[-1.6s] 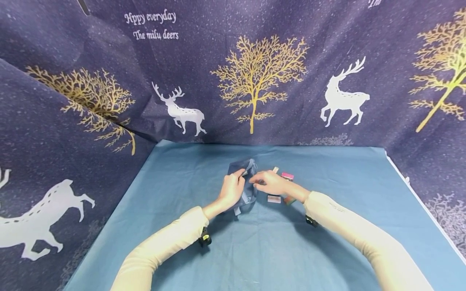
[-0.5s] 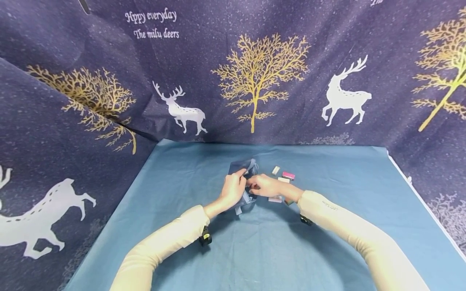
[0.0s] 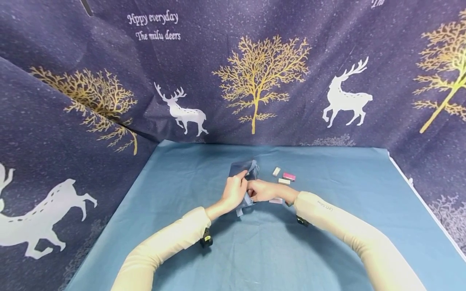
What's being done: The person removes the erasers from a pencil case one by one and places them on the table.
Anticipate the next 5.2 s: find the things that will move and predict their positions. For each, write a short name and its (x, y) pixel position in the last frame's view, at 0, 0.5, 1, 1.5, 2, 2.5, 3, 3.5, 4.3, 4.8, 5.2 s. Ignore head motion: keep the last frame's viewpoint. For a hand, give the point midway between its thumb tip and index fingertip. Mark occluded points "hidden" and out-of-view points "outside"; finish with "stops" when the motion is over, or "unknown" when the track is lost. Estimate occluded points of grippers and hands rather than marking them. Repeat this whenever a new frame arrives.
right hand: (247, 198) (248, 198) (242, 193) (240, 191) (242, 193) (247, 196) (244, 195) (244, 191) (245, 194) (246, 193) (253, 190)

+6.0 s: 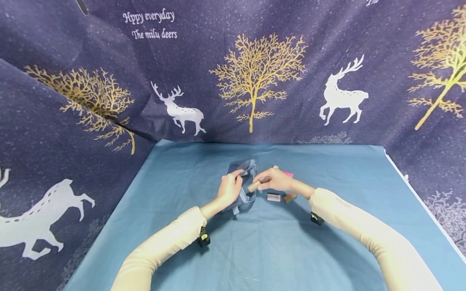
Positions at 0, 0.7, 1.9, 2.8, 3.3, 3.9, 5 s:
tan eraser: (254, 186) (256, 184) (261, 178) (269, 174) (275, 171) (276, 170) (286, 169)
right hand: (255, 186) (257, 183) (263, 178) (271, 175) (276, 172) (278, 171) (288, 170)

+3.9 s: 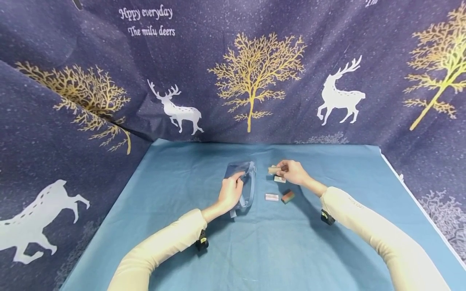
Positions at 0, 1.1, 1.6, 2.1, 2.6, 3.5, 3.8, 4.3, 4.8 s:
tan eraser: (275, 170) (284, 169) (291, 171) (295, 171) (296, 172) hidden hidden hidden hidden
left hand: (242, 175) (242, 175) (239, 179) (236, 183) (236, 172) (236, 171) (238, 172) stops
right hand: (276, 171) (286, 170) (293, 171) (296, 173) (295, 172) (285, 168) (282, 169) (275, 171) (272, 173)

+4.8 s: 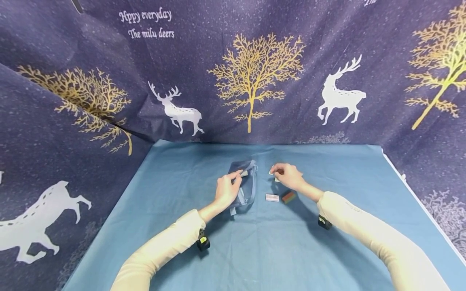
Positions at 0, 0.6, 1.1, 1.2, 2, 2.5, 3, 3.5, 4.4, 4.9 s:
left hand: (240, 173) (240, 174) (241, 174) (242, 174) (242, 174) (242, 174) (243, 174) (242, 174) (249, 178) (244, 182)
right hand: (272, 174) (265, 175) (260, 177) (258, 178) (246, 185) (241, 192) (241, 195) (243, 198) (247, 195) (244, 193)

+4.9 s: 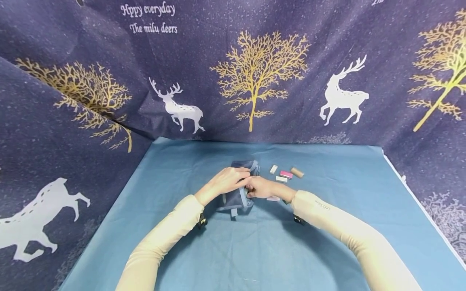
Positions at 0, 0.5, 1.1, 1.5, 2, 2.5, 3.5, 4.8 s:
light blue eraser: hidden hidden (246, 191) (247, 188) (249, 188) (252, 186) (265, 185) (284, 183)
right hand: (245, 193) (245, 194) (247, 193) (248, 191) (250, 190) (254, 189) (267, 187) (286, 187)

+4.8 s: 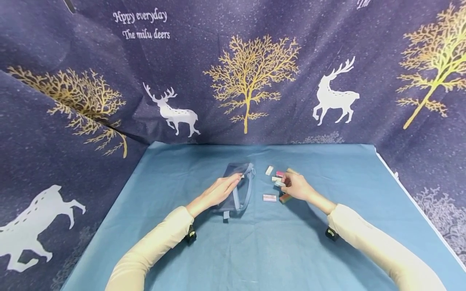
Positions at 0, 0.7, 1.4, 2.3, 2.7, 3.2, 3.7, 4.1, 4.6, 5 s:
left hand: (240, 179) (239, 183) (242, 183) (243, 183) (243, 185) (245, 185) (238, 175) (236, 175) (234, 171) (233, 171)
right hand: (281, 187) (280, 189) (270, 186) (244, 186) (239, 189) (240, 188) (241, 194) (238, 190) (238, 185) (238, 186)

